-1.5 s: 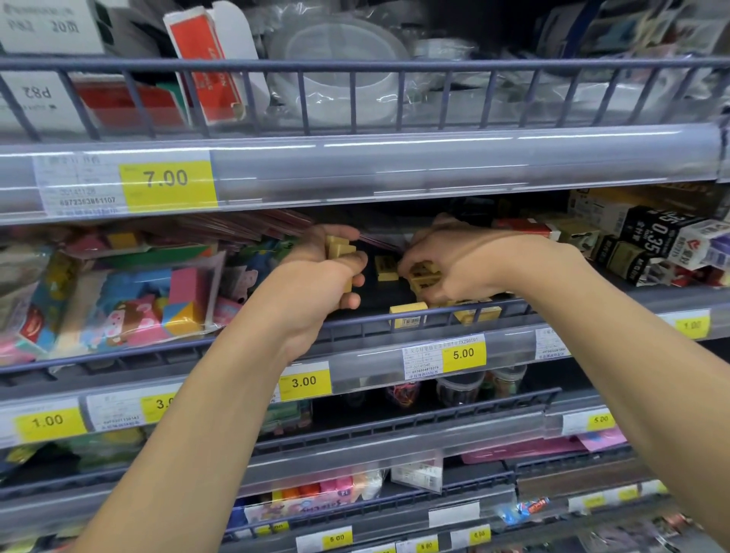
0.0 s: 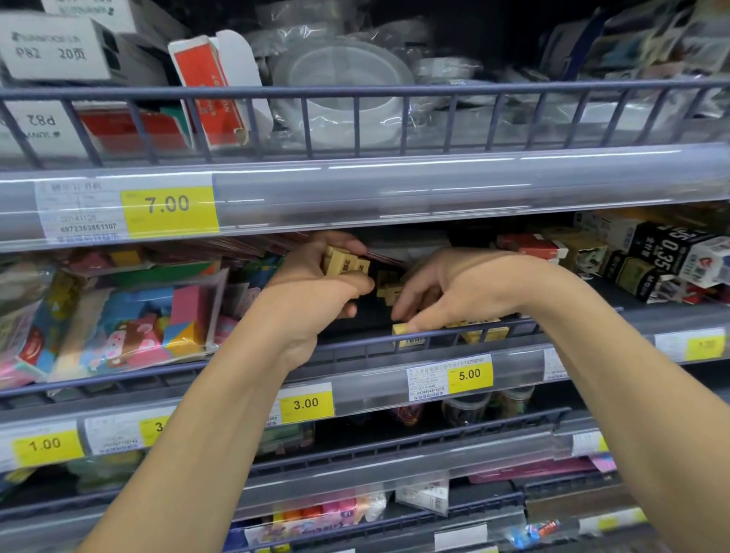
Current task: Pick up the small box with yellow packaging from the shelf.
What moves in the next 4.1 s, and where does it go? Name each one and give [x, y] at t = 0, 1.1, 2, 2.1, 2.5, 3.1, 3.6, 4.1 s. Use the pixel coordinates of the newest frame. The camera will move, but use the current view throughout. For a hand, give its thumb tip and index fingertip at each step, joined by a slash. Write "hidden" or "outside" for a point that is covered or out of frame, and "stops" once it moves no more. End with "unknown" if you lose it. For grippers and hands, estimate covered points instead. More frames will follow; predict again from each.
bunch of small yellow eraser boxes: [344, 263] [331, 272] [334, 271] [336, 273] [329, 272] [321, 269] [328, 268] [332, 271]
small yellow eraser box: [408, 334] [400, 295] [355, 260] [355, 262] hidden hidden hidden hidden
small yellow eraser box: [389, 288] [389, 288] [389, 288] [389, 288] [387, 286] [365, 256] [348, 260] hidden
left hand: [369, 281]/[367, 250] [364, 273]/[351, 250] [364, 282]/[356, 247] [370, 286]/[361, 247] [362, 275]/[354, 243] [357, 257]/[340, 239] [366, 278]/[344, 244] [370, 281]/[352, 248]
right hand: [401, 327]/[392, 320] [391, 278]/[379, 266] [375, 264]/[363, 251] [377, 264]/[361, 252] [388, 293]/[372, 273] [368, 285]/[362, 239] [351, 299]/[336, 238] [446, 281]/[428, 263]

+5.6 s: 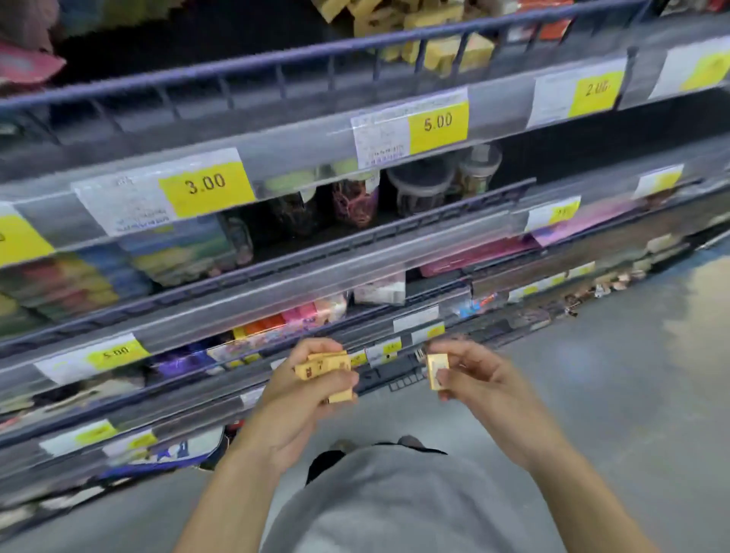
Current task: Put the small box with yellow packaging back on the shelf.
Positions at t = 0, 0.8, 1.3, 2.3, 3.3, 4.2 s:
bunch of small yellow eraser boxes: [326, 371] outside outside outside hidden hidden
small yellow eraser box: [438, 371] [393, 488] outside outside hidden outside
left hand: [360, 382]/[346, 353] outside outside outside unknown
right hand: [435, 378]/[429, 354] [395, 491]/[378, 480] outside outside unknown

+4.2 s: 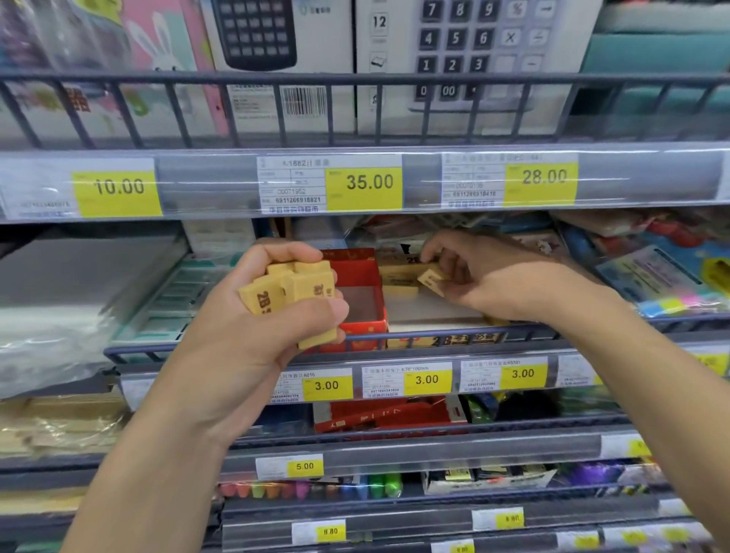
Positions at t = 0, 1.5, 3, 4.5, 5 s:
bunch of small yellow eraser boxes: [293, 294] [291, 283] [304, 290] [304, 291] [312, 296]
small yellow eraser box: hidden hidden [400, 274] [402, 285] [402, 288]
left hand: [341, 315]/[321, 259] [337, 304]/[318, 252] [349, 272]/[328, 259] [331, 261]/[326, 257] [342, 256]/[340, 257]
right hand: [435, 289]/[420, 265] [432, 283]/[434, 272] [386, 299]/[386, 242] [397, 298]/[401, 281] [375, 299]/[365, 282]

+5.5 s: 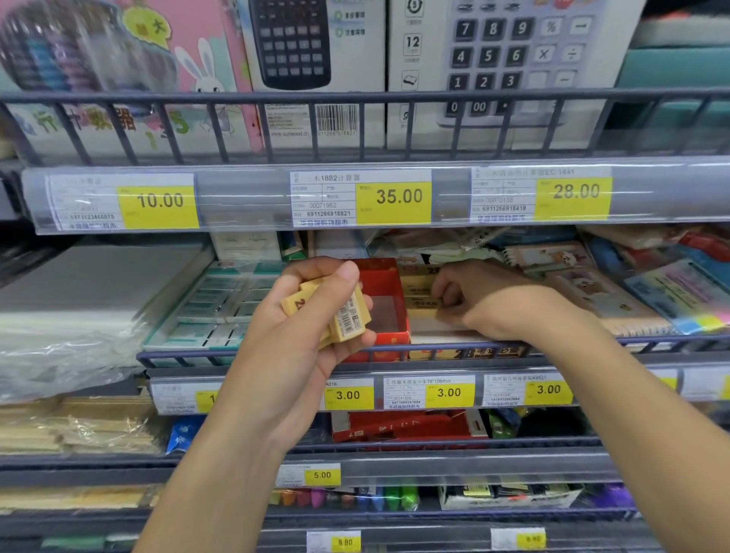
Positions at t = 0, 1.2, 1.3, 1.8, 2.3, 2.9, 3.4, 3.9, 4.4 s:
bunch of small yellow eraser boxes: [327, 306] [329, 304] [329, 303] [323, 302] [330, 302] [329, 301] [351, 306] [345, 315] [350, 317]
small yellow eraser box: hidden [394, 285] [398, 286] [468, 266] [467, 300] [454, 300] hidden hidden hidden
small yellow eraser box: hidden hidden hidden hidden hidden hidden hidden [401, 307] [423, 287]
left hand: [355, 274]/[350, 270] [359, 274]/[355, 270] [363, 285]/[351, 269] [355, 287]/[342, 265] [361, 287]/[347, 267] [360, 285]/[348, 266] [385, 295]/[371, 277] [384, 303]/[371, 299] [394, 299]/[380, 291]
right hand: [436, 317]/[431, 301] [411, 284]/[380, 280] [415, 286]/[386, 278] [467, 278]/[459, 261] [466, 294]/[452, 280] [448, 299]/[454, 291] [431, 296]/[418, 268] [407, 326]/[395, 283] [417, 308]/[409, 265]

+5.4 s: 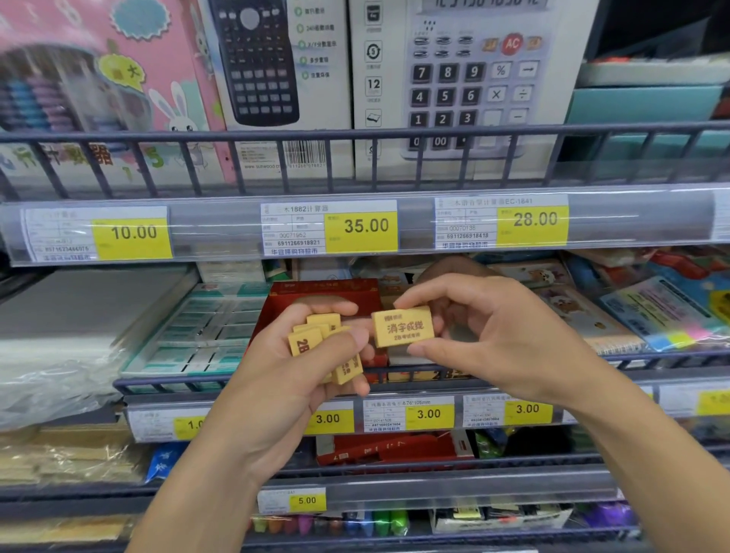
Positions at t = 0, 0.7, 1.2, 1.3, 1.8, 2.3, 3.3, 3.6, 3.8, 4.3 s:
bunch of small yellow eraser boxes: [324, 344] [308, 339] [314, 338] [316, 338] [324, 347] [317, 345] [332, 338] [310, 334] [306, 328] [307, 334]
small yellow eraser box: [403, 326] [411, 339] [407, 344] [407, 344] hidden hidden [406, 343] stops
small yellow eraser box: hidden hidden hidden hidden [352, 359] [381, 325] [431, 296] [471, 281] [451, 307] [443, 339]
left hand: [375, 335]/[362, 310] [348, 333]/[339, 308] [350, 337]/[345, 312] [351, 337]/[347, 312] [359, 322]/[363, 314] [359, 323]/[363, 313] [390, 331]/[373, 315] [370, 327]/[345, 325] [366, 332]/[336, 318] [351, 325]/[338, 307]
right hand: [410, 349]/[396, 308] [423, 345]/[416, 332] [418, 344]/[411, 338] [417, 344]/[413, 339] [381, 359]/[347, 310] [380, 342]/[379, 315] [439, 290]/[417, 290] [466, 281]/[456, 274] [449, 314]/[437, 296] [439, 339]/[434, 325]

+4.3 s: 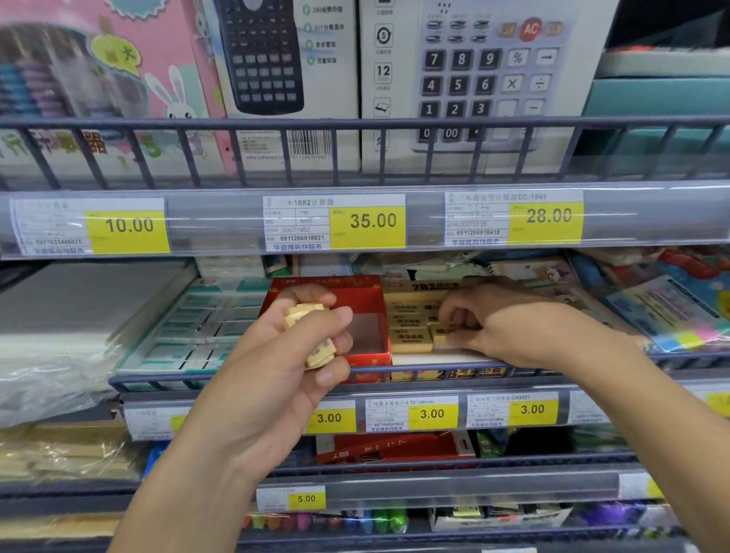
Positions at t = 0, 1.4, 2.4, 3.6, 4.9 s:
bunch of small yellow eraser boxes: [309, 333] [320, 346] [318, 343] [333, 366] [320, 343]
small yellow eraser box: hidden [370, 335] [455, 347] hidden [449, 353]
small yellow eraser box: hidden hidden hidden [386, 339] [430, 333]
left hand: [355, 324]/[342, 305] [364, 321]/[367, 333] [338, 328]/[338, 315] [357, 327]/[375, 343] [341, 338]/[341, 314]
right hand: [442, 338]/[437, 323] [365, 363]/[358, 296] [454, 351]/[449, 339] [396, 361]/[387, 312] [437, 337]/[422, 326]

